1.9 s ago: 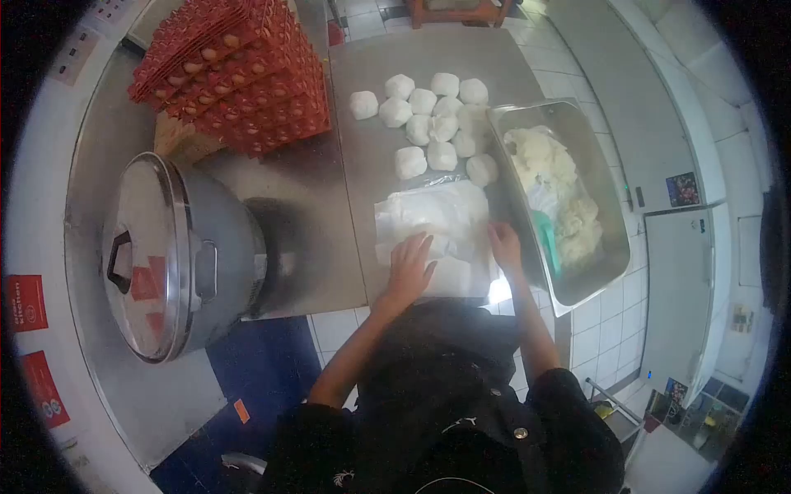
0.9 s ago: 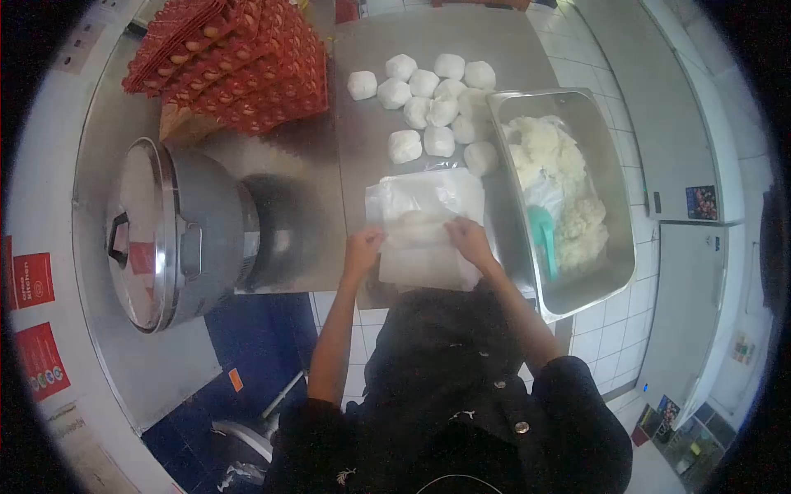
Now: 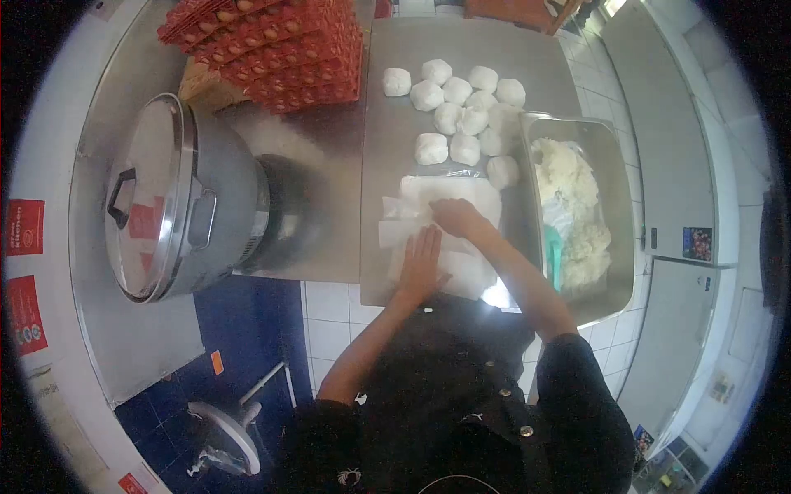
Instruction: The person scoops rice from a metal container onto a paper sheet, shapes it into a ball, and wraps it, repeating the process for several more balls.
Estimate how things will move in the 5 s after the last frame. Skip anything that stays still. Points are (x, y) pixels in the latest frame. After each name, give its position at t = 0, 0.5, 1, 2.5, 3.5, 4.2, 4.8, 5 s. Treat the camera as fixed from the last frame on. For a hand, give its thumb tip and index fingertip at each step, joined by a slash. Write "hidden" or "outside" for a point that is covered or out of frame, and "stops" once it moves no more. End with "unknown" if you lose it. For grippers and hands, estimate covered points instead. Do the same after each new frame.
green plastic scoop: (554, 251) (554, 251) (554, 251) (554, 251) (549, 245) (573, 260) (567, 277) (552, 274)
rice ball in white paper: (426, 227) (430, 232) (433, 231) (455, 199) (488, 138) stops
left hand: (450, 276)/(436, 231) (436, 269)/(431, 238) (408, 240)/(414, 230) (435, 203)/(431, 204) (440, 262)/(444, 243) (437, 258)/(441, 243) stops
right hand: (440, 217)/(437, 210) (441, 257)/(437, 228) (455, 244)/(455, 236) (451, 202)/(467, 203) (558, 266)/(563, 263) (572, 271)/(578, 273) (569, 288)/(565, 294) (556, 282)/(555, 281)

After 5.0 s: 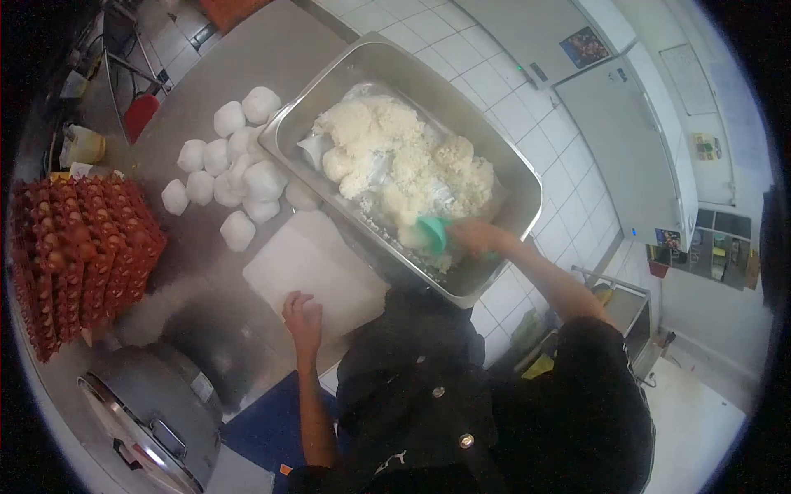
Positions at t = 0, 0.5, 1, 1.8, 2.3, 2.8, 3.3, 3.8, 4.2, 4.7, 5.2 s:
green plastic scoop: (434, 233) (433, 200) (389, 210) (399, 211) (389, 207) (404, 202) (434, 226) (342, 298) (319, 296) (320, 289) (323, 281)
molded mound of rice: hidden hidden hidden hidden hidden hidden (407, 221) (324, 298) hidden hidden hidden
left hand: (318, 308)/(310, 299) (317, 306)/(310, 298) (316, 302)/(308, 296) (316, 303)/(309, 298) (317, 305)/(308, 297) (317, 306)/(310, 301) (313, 304)/(306, 296) (271, 302)/(274, 286) (274, 302)/(279, 290) (289, 278)/(286, 274) (319, 256)/(316, 265)
right hand: (446, 234)/(447, 230) (453, 196)/(455, 214) (405, 215)/(416, 206) (416, 218)/(430, 206) (406, 217)/(415, 203) (408, 201)/(420, 207) (441, 224)/(453, 246) (353, 301)/(352, 318) (330, 319)/(333, 310) (332, 308)/(334, 297) (333, 312)/(334, 300)

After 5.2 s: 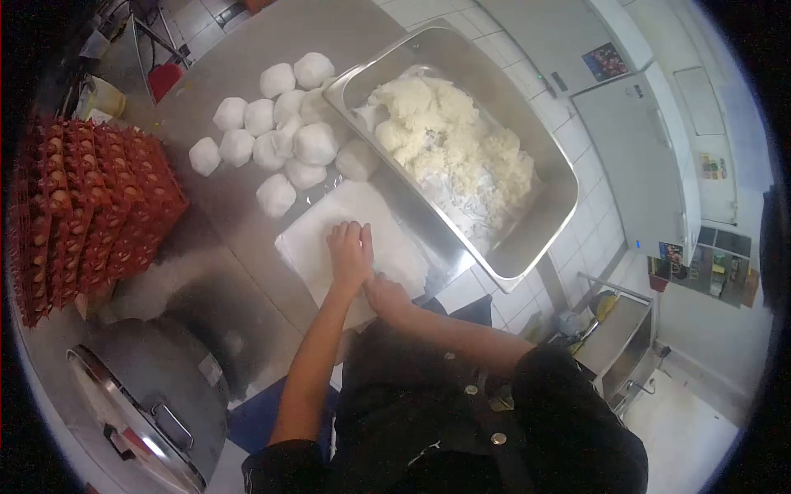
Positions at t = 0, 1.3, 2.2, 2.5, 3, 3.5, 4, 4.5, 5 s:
green plastic scoop: (362, 257) (472, 173) (508, 223) (408, 264) (357, 268) (370, 268) (360, 258) (366, 266) (420, 227)
left hand: (368, 227)/(362, 237) (329, 402)/(328, 398) (336, 384)/(329, 381) (304, 370)/(298, 365) (322, 278)/(313, 266) (353, 237)/(345, 230) (352, 226)/(345, 223) (324, 321)/(312, 312) (348, 334)/(335, 316)
right hand: (370, 290)/(371, 278) (492, 181)/(493, 170) (533, 234)/(526, 241) (432, 284)/(432, 274) (382, 296)/(375, 277) (381, 292)/(371, 271) (377, 289)/(376, 279) (391, 289)/(394, 275) (435, 265)/(438, 265)

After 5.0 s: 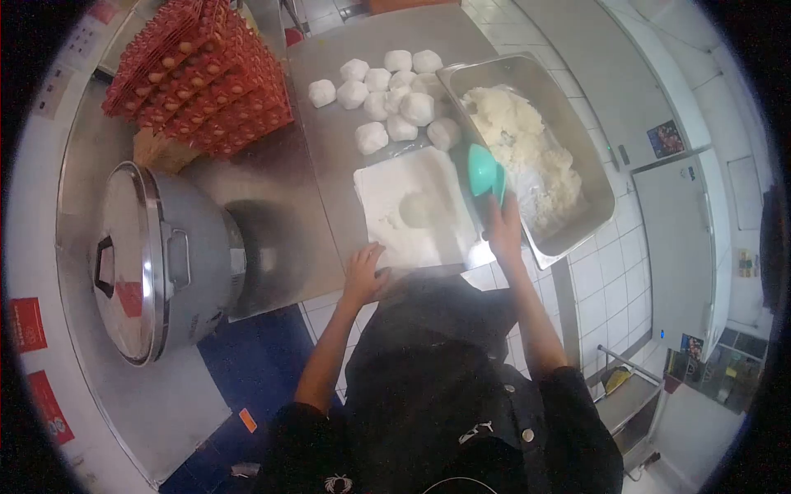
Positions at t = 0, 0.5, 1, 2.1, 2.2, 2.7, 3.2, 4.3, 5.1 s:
green plastic scoop: (484, 173) (445, 207) (514, 182) (533, 215) stops
left hand: (387, 270)/(383, 248) (396, 259)/(374, 224) (389, 279)/(386, 253) (380, 269)/(383, 257) (379, 266)/(382, 257) (380, 268)/(382, 262) (379, 219)/(375, 218) (403, 205)/(399, 187) (429, 269)/(426, 230)
right hand: (491, 198)/(492, 205) (457, 217)/(453, 224) (523, 208)/(536, 201) (443, 270)/(436, 259) (441, 270)/(435, 260) (453, 269)/(449, 262) (444, 217)/(449, 217) (436, 241)/(441, 222) (448, 205)/(454, 182)

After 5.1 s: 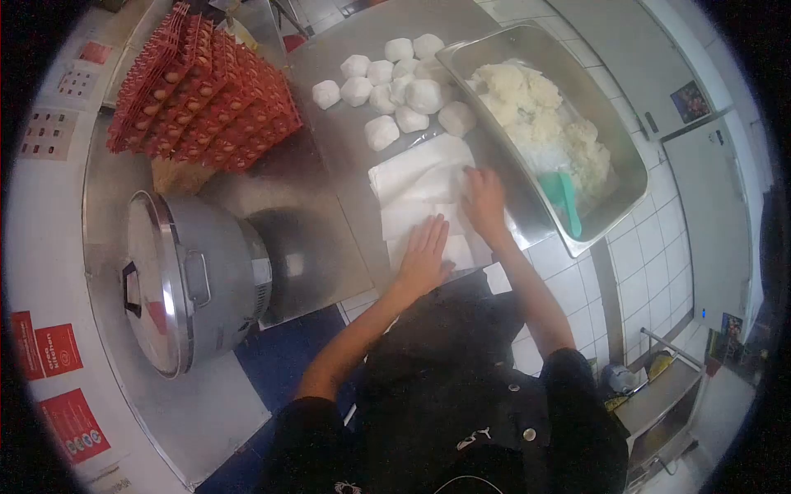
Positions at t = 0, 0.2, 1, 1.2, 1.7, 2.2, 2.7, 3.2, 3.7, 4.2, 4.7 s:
left hand: (453, 264)/(445, 223) (457, 258)/(442, 216) (457, 261)/(440, 215) (456, 262)/(440, 216) (462, 261)/(444, 215) (465, 257)/(443, 215) (451, 259)/(437, 225) (418, 242)/(416, 217) (414, 221)/(415, 215) (412, 215)/(412, 212) (430, 207)/(408, 205)
right hand: (467, 195)/(470, 169) (447, 182)/(439, 155) (442, 182)/(441, 172) (477, 158)/(482, 153) (466, 201)/(471, 188) (441, 201)/(436, 191) (440, 228)/(434, 200) (459, 244)/(458, 223) (463, 216)/(462, 207) (457, 208)/(459, 210) (432, 219)/(445, 201)

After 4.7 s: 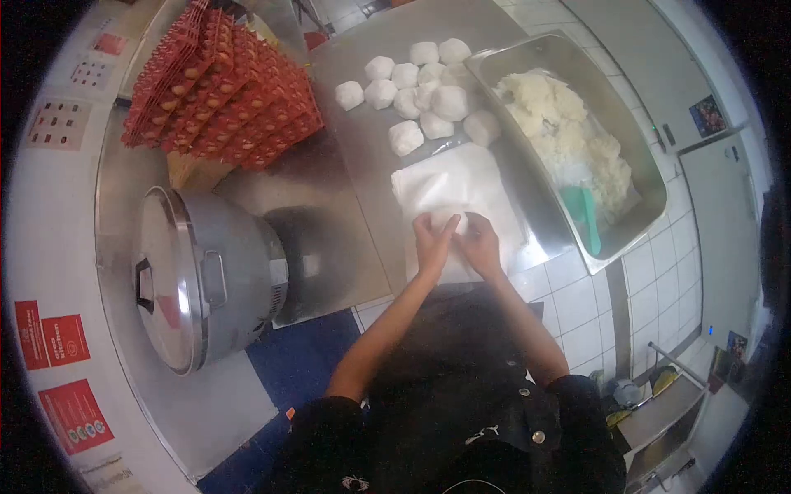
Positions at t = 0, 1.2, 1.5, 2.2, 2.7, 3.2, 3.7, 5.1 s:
green plastic scoop: (581, 212) (581, 212) (581, 212) (615, 144) (583, 138) (540, 145) (579, 171) (462, 227)
white wrapping paper sheet: (450, 222) (404, 171) stops
left hand: (454, 217)/(431, 214) (445, 254)/(432, 222) (442, 255)/(432, 224) (500, 201)/(477, 178) (564, 189)/(537, 171) (564, 188)/(533, 166) (560, 194)/(526, 171) (456, 217)/(449, 206)
right hand: (455, 230)/(468, 212) (401, 173)/(422, 165) (434, 181)/(444, 163) (627, 164)/(632, 166) (594, 156)/(597, 153) (559, 156)/(561, 150) (603, 177)/(602, 192) (466, 252)/(473, 240)

